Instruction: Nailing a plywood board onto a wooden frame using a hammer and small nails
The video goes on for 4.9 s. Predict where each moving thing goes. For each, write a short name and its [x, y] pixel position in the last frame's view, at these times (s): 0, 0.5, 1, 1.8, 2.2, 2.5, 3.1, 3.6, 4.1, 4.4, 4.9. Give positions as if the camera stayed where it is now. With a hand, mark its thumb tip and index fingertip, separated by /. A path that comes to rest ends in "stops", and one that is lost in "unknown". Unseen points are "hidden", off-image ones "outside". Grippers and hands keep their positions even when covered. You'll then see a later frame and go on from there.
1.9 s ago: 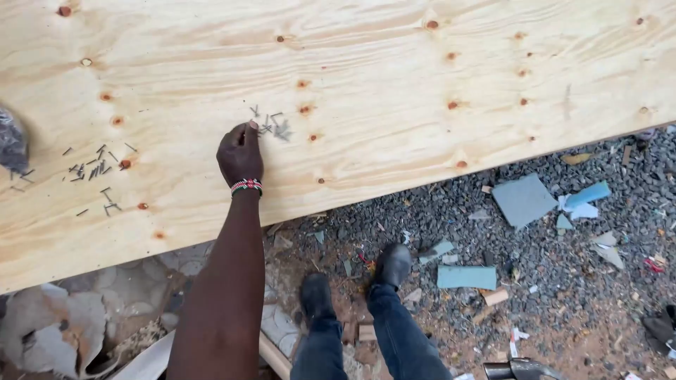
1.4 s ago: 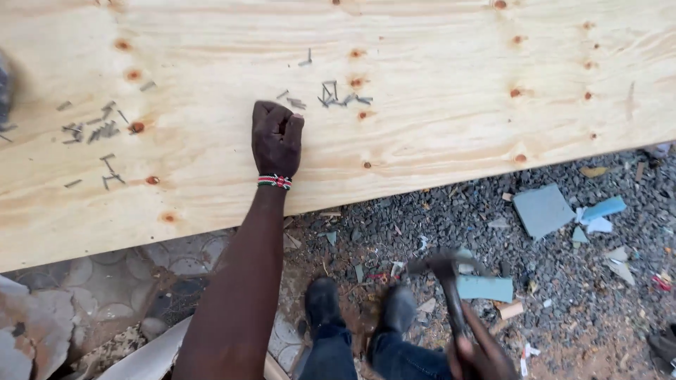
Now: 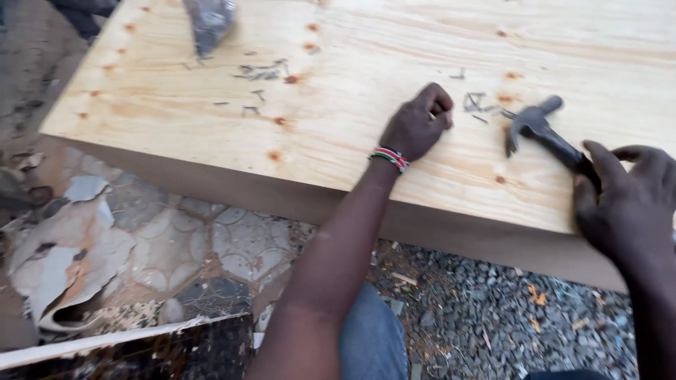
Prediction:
claw hammer: [576, 160] [594, 176] [594, 176] [594, 176] [594, 176] [588, 169] [507, 220] [560, 196] [544, 224] [522, 222] [498, 244]
small steel nail: [448, 113] [446, 113] [416, 176] [428, 197] [425, 195] [426, 195] [426, 194] [425, 201] [425, 201] [425, 201] hidden
left hand: [446, 119]/[447, 112] [444, 119]/[448, 108] [414, 174]/[414, 164] [429, 198]/[427, 195] [425, 195]/[425, 195] [425, 195]/[424, 194] [426, 196]/[422, 195] [429, 215]/[424, 196] [420, 213]/[427, 167] [418, 214]/[429, 166] [401, 213]/[433, 166]
right hand: [581, 180]/[589, 141] [406, 206]/[408, 182] [420, 208]/[421, 196] [443, 210]/[437, 195] [545, 176]/[585, 144] [557, 160]/[588, 159] [504, 221]/[497, 236] [584, 217]/[541, 203] [543, 249]/[525, 262] [538, 249]/[506, 238] [503, 247]/[497, 275]

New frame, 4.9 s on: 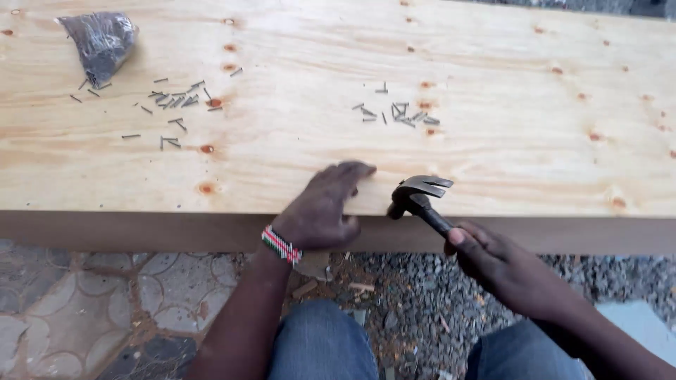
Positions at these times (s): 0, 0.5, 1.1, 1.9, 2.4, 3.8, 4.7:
claw hammer: [449, 232] [464, 330] [494, 333] [601, 319] [648, 253] [619, 256] [624, 244]
small steel nail: hidden hidden [418, 134] [511, 200] [509, 201] [508, 207] [508, 207]
left hand: [354, 220]/[376, 170] [347, 99]/[349, 101] [418, 141]/[430, 133] [514, 199]/[510, 203] [508, 201]/[509, 202] [514, 225]/[494, 161] [518, 224]/[494, 162]
right hand: [452, 234]/[451, 260] [468, 334]/[448, 350] [489, 322]/[466, 337] [582, 309]/[548, 309] [602, 243]/[566, 215] [557, 270]/[552, 254] [552, 264]/[554, 252]

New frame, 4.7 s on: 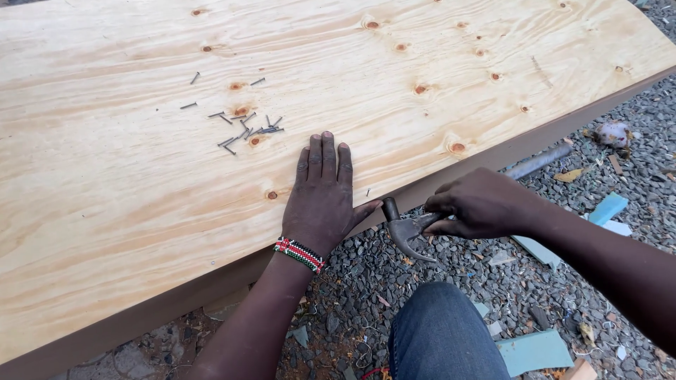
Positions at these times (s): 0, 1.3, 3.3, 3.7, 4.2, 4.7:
claw hammer: [470, 197] [472, 192] [479, 352] [475, 351] [484, 357] [487, 329]
small steel nail: hidden hidden hidden [441, 133] [491, 132] hidden
left hand: [385, 205]/[343, 149] [384, 201]/[345, 142] [282, 124]/[277, 121] [435, 134]/[443, 127] [489, 129]/[489, 131] [478, 147]/[490, 126]
right hand: [428, 232]/[431, 216] [456, 201]/[446, 186] [467, 350]/[464, 346] [467, 350]/[466, 352] [470, 358]/[471, 357] [480, 326]/[457, 299]

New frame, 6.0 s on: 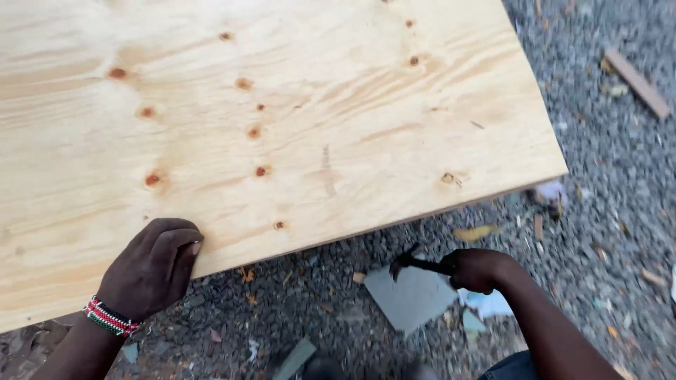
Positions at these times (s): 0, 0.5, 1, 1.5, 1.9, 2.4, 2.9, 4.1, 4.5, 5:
claw hammer: [449, 269] [398, 268] [400, 256] [366, 298] [337, 319] [311, 289] [289, 177] [266, 151] stops
small steel nail: [198, 244] [281, 241] [256, 264] [230, 275] stops
left hand: [196, 247]/[196, 234] [285, 229]/[288, 223] [257, 250]/[263, 248] [237, 259]/[240, 255] [243, 258]/[243, 256] [245, 259]/[241, 255] [266, 271]/[236, 228] [265, 265]/[231, 217] [261, 268]/[232, 221] [263, 272]/[236, 226]
right hand: [463, 281]/[450, 279] [404, 271]/[391, 261] [386, 265]/[381, 258] [352, 311]/[361, 305] [310, 324]/[319, 306] [280, 289]/[294, 279] [261, 195]/[270, 164] [518, 38]/[530, 48] [529, 63]/[546, 75] [522, 79]/[543, 80]

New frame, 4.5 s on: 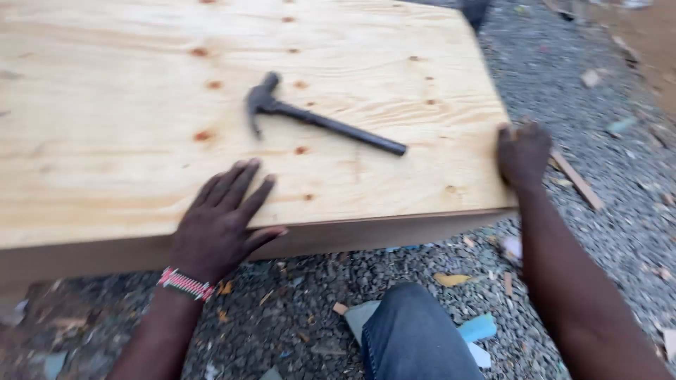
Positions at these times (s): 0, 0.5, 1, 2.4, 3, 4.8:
left hand: [290, 232]/[278, 177] [291, 234]/[282, 181] [293, 230]/[276, 181] [302, 244]/[279, 164] [302, 239]/[281, 169] [432, 233]/[410, 173]
right hand: [515, 126]/[526, 138] [511, 133]/[526, 138] [515, 131]/[530, 141] [512, 129]/[526, 150] [521, 131]/[531, 158] [483, 129]/[506, 113]

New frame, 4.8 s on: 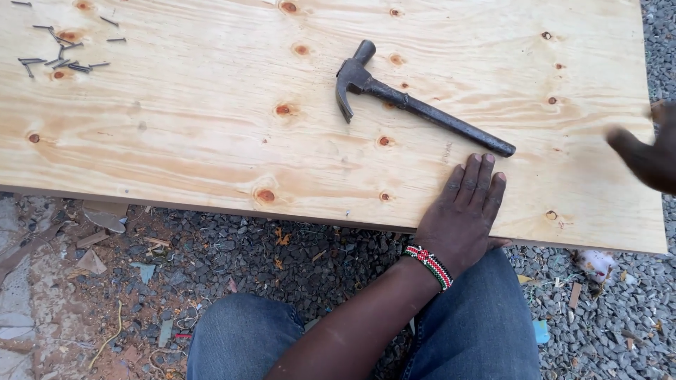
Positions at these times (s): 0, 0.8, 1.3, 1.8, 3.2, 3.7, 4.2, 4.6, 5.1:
claw hammer: [420, 109] [460, 181] [478, 213] [423, 214] [432, 216] [533, 189] [542, 168] [516, 174] [530, 185]
small steel nail: hidden hidden hidden hidden hidden hidden [101, 62] [238, 87] [516, 379]
left hand: [510, 244]/[501, 174] [504, 222]/[501, 178] [486, 220]/[496, 171] [428, 202]/[455, 150] [529, 270]/[525, 208] [370, 247]/[368, 209] [97, 64]/[91, 62] [237, 98]/[229, 99] [515, 378]/[495, 368]
right hand: [609, 129]/[648, 112] [448, 174]/[442, 177] [457, 220]/[473, 236] [416, 213]/[417, 213] [431, 207]/[432, 219] [519, 189]/[523, 211] [523, 183]/[541, 200] [495, 178]/[504, 185] [506, 185]/[518, 191]

